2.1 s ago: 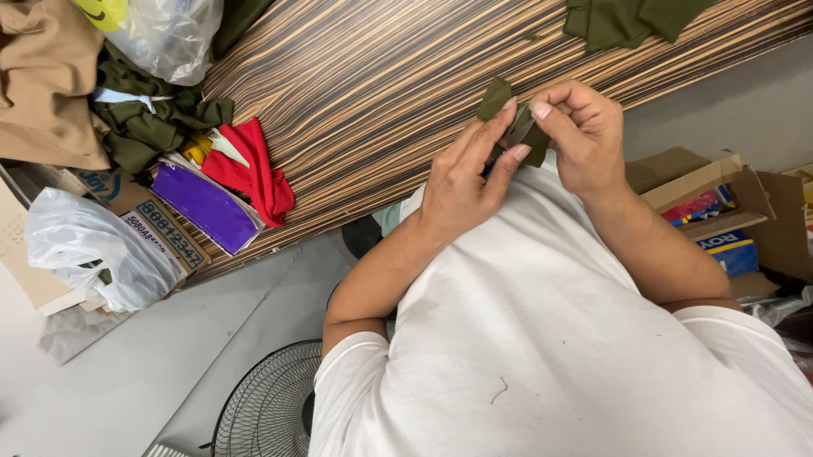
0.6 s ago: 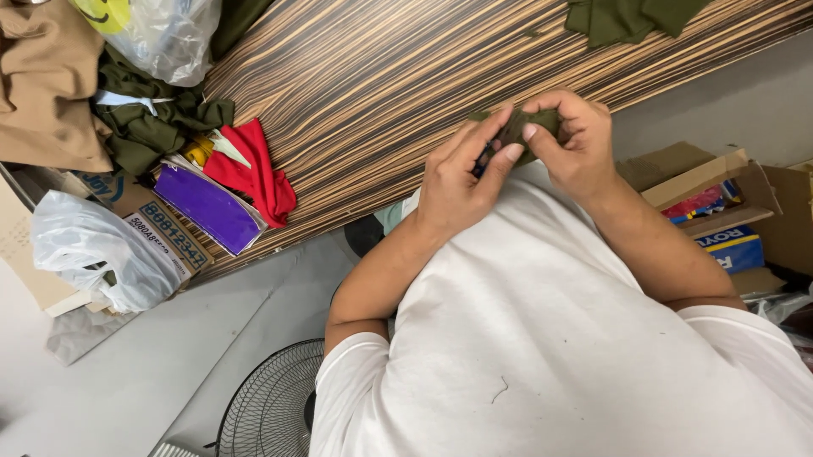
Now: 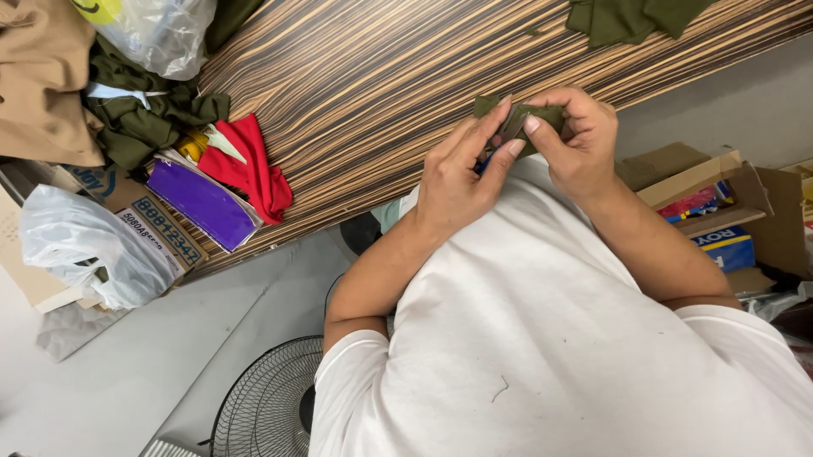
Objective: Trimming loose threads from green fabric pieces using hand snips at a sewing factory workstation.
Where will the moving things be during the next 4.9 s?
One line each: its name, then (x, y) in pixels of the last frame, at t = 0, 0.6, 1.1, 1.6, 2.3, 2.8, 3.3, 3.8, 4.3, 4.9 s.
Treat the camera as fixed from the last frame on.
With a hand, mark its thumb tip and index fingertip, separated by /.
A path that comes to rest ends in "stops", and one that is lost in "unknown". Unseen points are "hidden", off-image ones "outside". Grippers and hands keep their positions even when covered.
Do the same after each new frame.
olive green fabric piece: (530, 124) (536, 130) (508, 108) (522, 134) (504, 134) (508, 131) (491, 122) (489, 121) (495, 133) (493, 158)
blue-handled thread snips: (495, 141) (490, 137) (457, 144) (454, 127) (423, 134) (472, 172) (512, 148) (512, 146) (482, 155) (449, 138)
left hand: (519, 142)/(511, 99) (512, 137)/(504, 96) (504, 140)/(468, 118) (480, 133)/(485, 126) (454, 121)/(446, 114) (504, 175)/(472, 107) (521, 166)/(504, 119) (520, 163)/(503, 117) (534, 158)/(479, 101) (475, 150)/(465, 96)
right hand: (528, 117)/(532, 110) (518, 119)/(523, 111) (538, 104)/(519, 83) (555, 125)/(539, 68) (536, 112)/(526, 109) (540, 115)/(520, 109) (543, 125)/(521, 113) (540, 127)/(519, 114) (535, 133)/(514, 120) (511, 162)/(506, 128)

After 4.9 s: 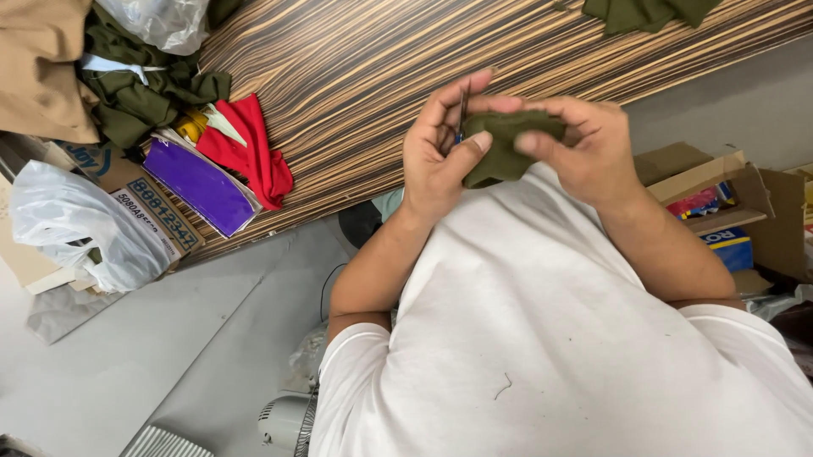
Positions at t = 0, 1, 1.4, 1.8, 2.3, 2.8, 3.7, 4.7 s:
olive green fabric piece: (506, 145) (533, 135) (546, 141) (545, 140) (541, 141) (543, 143) (539, 143) (525, 126)
blue-handled thread snips: (461, 122) (464, 151) (515, 133) (515, 132) (513, 130) (515, 133) (508, 124) (418, 116)
left hand: (488, 134)/(480, 79) (497, 140)/(477, 87) (522, 148)/(509, 100) (521, 147)/(506, 100) (516, 145)/(504, 98) (520, 148)/(506, 101) (522, 137)/(508, 89) (414, 64)/(420, 55)
right hand: (524, 149)/(519, 114) (534, 108)/(534, 100) (546, 100)/(531, 99) (545, 101)/(531, 100) (541, 104)/(527, 103) (544, 103)/(531, 101) (532, 113)/(527, 109) (522, 106)/(521, 69)

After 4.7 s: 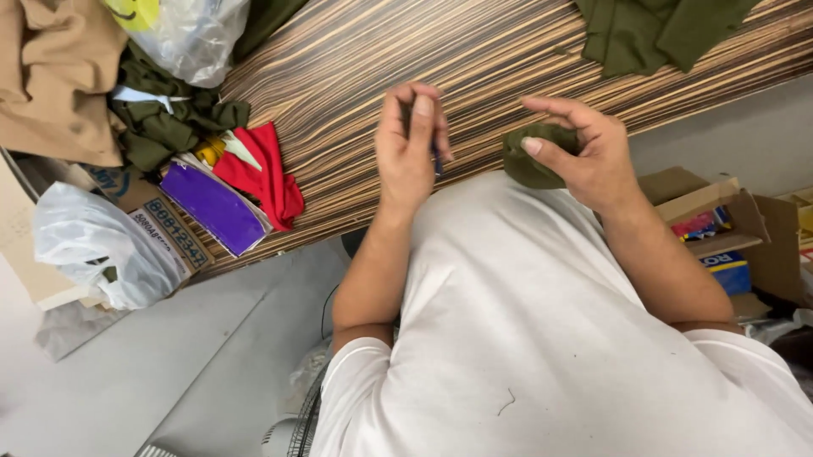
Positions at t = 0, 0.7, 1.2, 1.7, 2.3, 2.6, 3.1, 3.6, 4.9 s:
olive green fabric piece: (531, 160) (533, 144) (526, 139) (512, 162) (511, 180) (491, 185) (489, 204) (514, 224) (532, 255)
blue-handled thread snips: (432, 150) (451, 152) (419, 150) (447, 176) (449, 165) (444, 173) (439, 204) (462, 239) hidden
left hand: (430, 104)/(435, 95) (490, 138)/(492, 140) (444, 113)/(453, 136) (445, 124)/(472, 157) (476, 138)/(492, 159) (475, 151)/(490, 168) (471, 190)/(480, 200) (498, 223)/(501, 230) (512, 272)/(509, 259)
right hand: (528, 141)/(527, 107) (512, 142)/(515, 127) (532, 145)/(525, 142) (499, 163)/(492, 161) (497, 186)/(497, 185) (500, 191)/(499, 193) (491, 216)/(507, 218) (520, 222)/(529, 227) (554, 256)/(563, 259)

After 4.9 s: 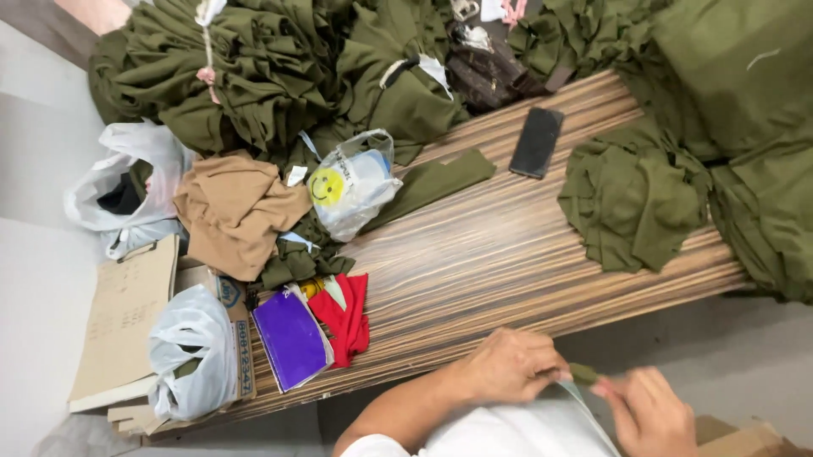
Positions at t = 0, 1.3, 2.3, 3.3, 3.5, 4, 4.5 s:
olive green fabric piece: (583, 374) (657, 383) (600, 324) (605, 339) (609, 343) (614, 340) (601, 352)
blue-handled thread snips: hidden hidden (558, 292) (594, 324) (599, 325) (603, 320) (597, 324)
left hand: (571, 375)/(565, 369) (666, 337)/(672, 328) (574, 294)/(580, 261) (591, 337)/(600, 301) (595, 338)/(605, 302) (601, 335)/(610, 299) (603, 339)/(610, 301)
right hand: (602, 383)/(610, 391) (679, 357)/(681, 352) (627, 307)/(624, 312) (621, 317)/(600, 316) (626, 321)/(605, 320) (633, 320)/(609, 317) (620, 326)/(604, 324)

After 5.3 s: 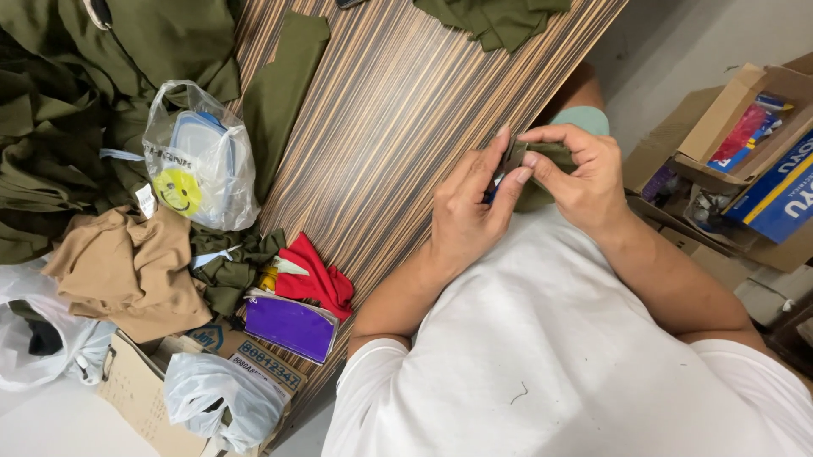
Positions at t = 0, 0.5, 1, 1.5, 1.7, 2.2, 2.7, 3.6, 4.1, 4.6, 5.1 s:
olive green fabric piece: (541, 175) (533, 175) (519, 183) (529, 181) (525, 182) (532, 179) (527, 175) (530, 178) (546, 194) (516, 184) (499, 180)
blue-handled thread snips: (502, 171) (488, 177) (435, 169) (453, 172) (489, 179) (458, 165) (453, 138) (440, 176) (477, 188) (460, 182) (444, 189)
left hand: (523, 171)/(505, 128) (507, 173)/(490, 135) (441, 165)/(425, 130) (496, 176)/(478, 132) (516, 178)/(512, 148) (483, 147)/(485, 148) (475, 113)/(481, 124) (461, 161)/(469, 168) (514, 186)/(507, 179) (498, 179)/(483, 163) (476, 179)/(471, 163)
right hand: (521, 150)/(521, 141) (515, 151)/(513, 146) (525, 168)/(524, 163) (520, 161)/(517, 154) (518, 162)/(516, 153) (521, 154)/(517, 149) (510, 163)/(508, 155) (549, 183)/(543, 181) (544, 173)/(534, 177) (508, 144)/(514, 150) (494, 147)/(495, 155)

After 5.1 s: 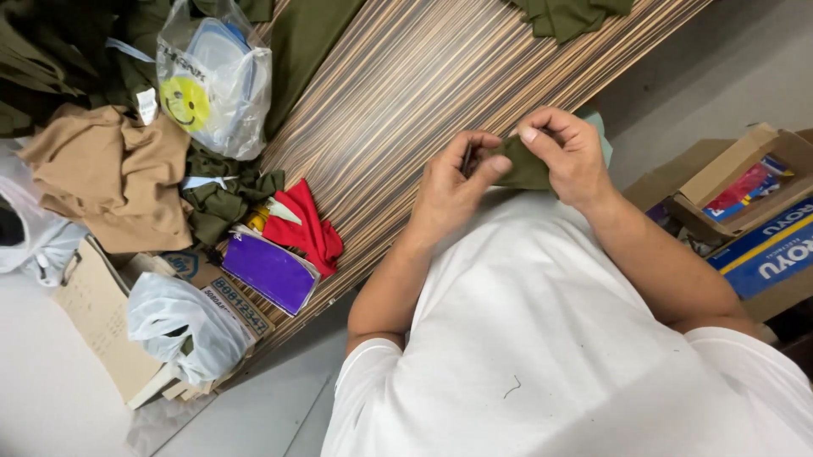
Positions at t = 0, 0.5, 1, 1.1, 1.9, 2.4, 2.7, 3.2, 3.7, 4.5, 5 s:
olive green fabric piece: (522, 165) (523, 153) (496, 140) (498, 149) (455, 125) (486, 132) (488, 86) (456, 106) (451, 112) (394, 59) (456, 115)
blue-handled thread snips: (467, 160) (478, 154) (467, 148) (467, 150) (415, 134) (449, 141) (385, 173) (348, 185) (353, 193) (316, 172) (344, 162)
left hand: (503, 156)/(500, 140) (509, 148)/(507, 145) (504, 147)/(501, 143) (505, 149)/(500, 148) (441, 127)/(448, 129) (490, 141)/(470, 143) (373, 130)/(376, 140) (361, 183)/(347, 177) (372, 194)/(374, 188) (330, 160)/(326, 162) (353, 154)/(354, 158)
right hand: (525, 132)/(523, 140) (533, 113)/(536, 124) (563, 85)/(562, 86) (498, 128)/(493, 119) unknown

